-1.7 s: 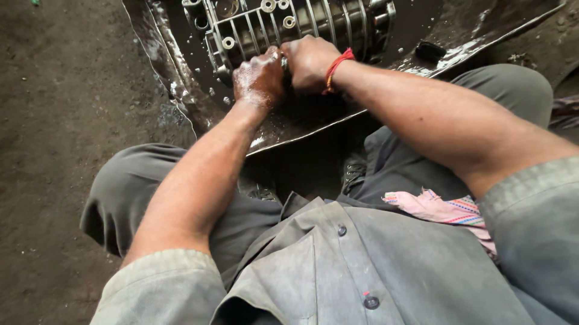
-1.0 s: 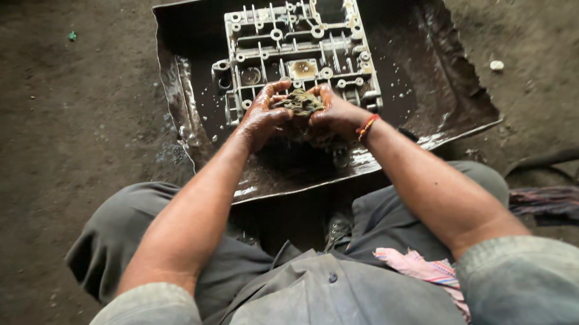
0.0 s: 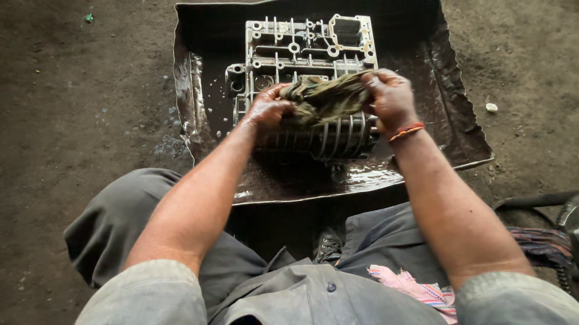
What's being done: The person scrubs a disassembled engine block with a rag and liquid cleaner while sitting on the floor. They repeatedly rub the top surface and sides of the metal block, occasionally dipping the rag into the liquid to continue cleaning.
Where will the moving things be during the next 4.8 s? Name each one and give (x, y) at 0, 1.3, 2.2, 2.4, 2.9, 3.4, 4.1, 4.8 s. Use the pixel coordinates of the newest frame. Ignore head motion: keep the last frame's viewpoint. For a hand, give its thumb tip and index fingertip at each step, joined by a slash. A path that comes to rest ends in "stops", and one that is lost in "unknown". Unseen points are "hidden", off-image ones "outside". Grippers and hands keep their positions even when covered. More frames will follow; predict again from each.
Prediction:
olive-green cleaning rag: (327, 97) (443, 29) (353, 74) (353, 71) (344, 68) (328, 64) (322, 63) (331, 72)
left hand: (296, 104)/(301, 86) (285, 139)/(268, 89) (294, 92)/(275, 64) (293, 90)/(274, 67) stops
right hand: (366, 75)/(361, 76) outside (366, 53)/(380, 37) (325, 73)/(336, 44) (321, 60)/(337, 37) (334, 64)/(336, 60) (317, 87)/(323, 53) (322, 99)/(317, 79)

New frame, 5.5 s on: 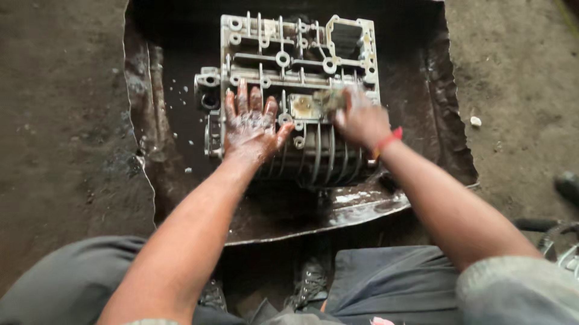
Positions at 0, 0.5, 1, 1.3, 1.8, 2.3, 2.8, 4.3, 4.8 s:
olive-green cleaning rag: (332, 101) (340, 99) (342, 74) (329, 139) (332, 165) (359, 68) hidden (290, 110) (289, 106)
left hand: (290, 124)/(271, 96) (290, 126)/(270, 98) (291, 127)/(271, 98) (292, 124)/(271, 95) (290, 124)/(269, 94) (291, 124)/(269, 109) (291, 123)/(272, 108) (284, 125)/(267, 99) (259, 112)/(240, 81)
right hand: (335, 109)/(347, 83) (338, 107)/(354, 88) (333, 82)/(349, 54) (338, 155)/(329, 141) (338, 183)/(339, 148) (356, 77)/(370, 58) (343, 68)/(347, 60) (285, 103)/(290, 97) (279, 117)/(280, 84)

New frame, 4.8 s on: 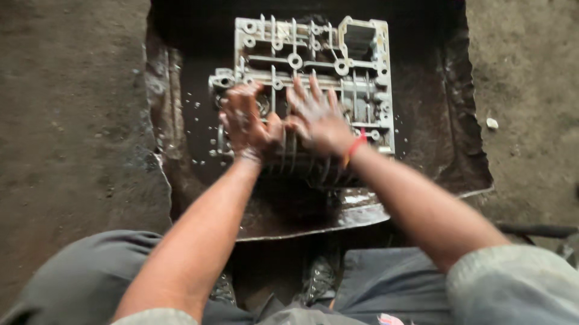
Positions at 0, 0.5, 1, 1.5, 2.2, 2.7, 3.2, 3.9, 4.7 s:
olive-green cleaning rag: (300, 107) (299, 102) (280, 95) (261, 88) (254, 73) (278, 86) stops
small black scrub brush: (402, 183) (402, 183) (402, 183) (402, 183) (402, 183) (402, 183) (395, 178) (368, 102) (358, 94)
left hand: (271, 111)/(254, 80) (250, 91)/(235, 88) (246, 83)/(237, 83) (249, 81)/(238, 84) (258, 79)/(241, 82) (270, 100)/(242, 78) (272, 93)/(245, 69) (271, 96)/(243, 74) (269, 95)/(240, 75)
right hand: (290, 117)/(292, 84) (288, 132)/(282, 100) (256, 72)/(270, 40) (255, 85)/(257, 46) (256, 97)/(262, 53) (424, 162)/(436, 157) (393, 170)/(403, 167) (359, 111)/(381, 89) (365, 99)/(373, 94)

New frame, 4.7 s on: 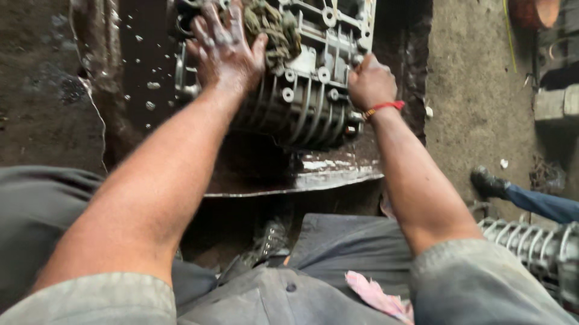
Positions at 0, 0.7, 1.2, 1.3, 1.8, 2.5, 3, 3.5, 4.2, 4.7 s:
small black scrub brush: (356, 63) (348, 52) (356, 52) (358, 52) (368, 51) (350, 47) (338, 44) (338, 46) (341, 44) (334, 62)
left hand: (264, 37)/outside (260, 35)/(227, 0) (261, 38)/(228, 0) (260, 39)/(227, 1) (259, 40)/outside (259, 43)/(227, 4) (256, 40)/(228, 4) (253, 36)/(224, 4) (258, 41)/outside (254, 44)/outside
right hand: (356, 71)/(364, 68) (357, 55)/(360, 53) (358, 76)/(364, 73) (374, 55)/(377, 53) (359, 61)/(381, 56) (350, 59)/(353, 44) (345, 47)/(357, 34) (347, 48)/(357, 38) (345, 51)/(355, 38) (343, 68)/(353, 56)

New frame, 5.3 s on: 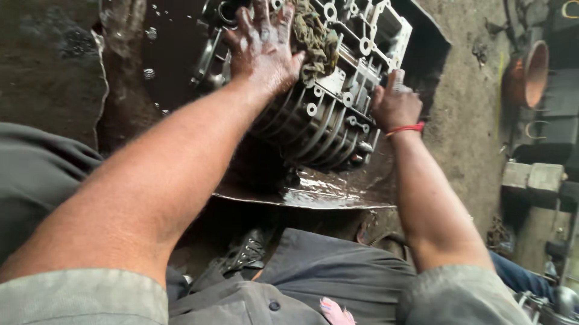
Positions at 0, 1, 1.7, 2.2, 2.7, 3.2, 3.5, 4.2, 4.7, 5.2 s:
small black scrub brush: (384, 83) (371, 97) (374, 100) (376, 90) (375, 85) (369, 102) (442, 136) (438, 199) (395, 153) (377, 117)
left hand: (306, 52)/outside (296, 55)/outside (297, 52)/outside (297, 52)/outside (297, 52)/outside (297, 52)/outside (300, 52)/outside (371, 141)/(368, 132) (411, 164)/(392, 148) (377, 123)/(369, 110)
right hand: (378, 89)/(394, 79) (367, 104)/(380, 83) (366, 107)/(383, 92) (373, 93)/(391, 80) (369, 88)/(384, 78) (363, 108)/(375, 97) (441, 133)/(451, 131) (433, 200)/(441, 199) (392, 195)/(411, 167) (394, 138)/(411, 133)

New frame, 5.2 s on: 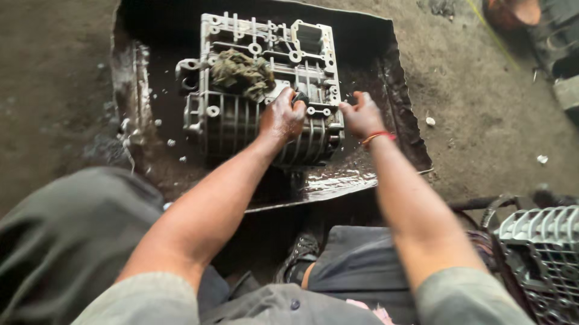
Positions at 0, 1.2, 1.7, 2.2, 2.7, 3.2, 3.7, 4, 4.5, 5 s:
small black scrub brush: (299, 99) hidden hidden (296, 102) (308, 100) (311, 81) (306, 83) (307, 96) (310, 76) hidden
left hand: (300, 102)/(293, 98) (320, 99)/(321, 97) (321, 87)/(317, 91) (300, 104)/(291, 102) (291, 106)/(285, 93) (255, 105)/(246, 103) (256, 106)/(247, 103) (251, 107)/(243, 105) (256, 107)/(246, 102) (259, 110)/(247, 103)
right hand: (342, 106)/(356, 96) (327, 113)/(332, 109) (328, 112)/(333, 110) (330, 113)/(341, 104) (304, 115)/(300, 100) (307, 85)/(310, 81) (307, 90)/(307, 80) (306, 99)/(305, 97) (310, 82)/(313, 75) (309, 99)/(310, 83)

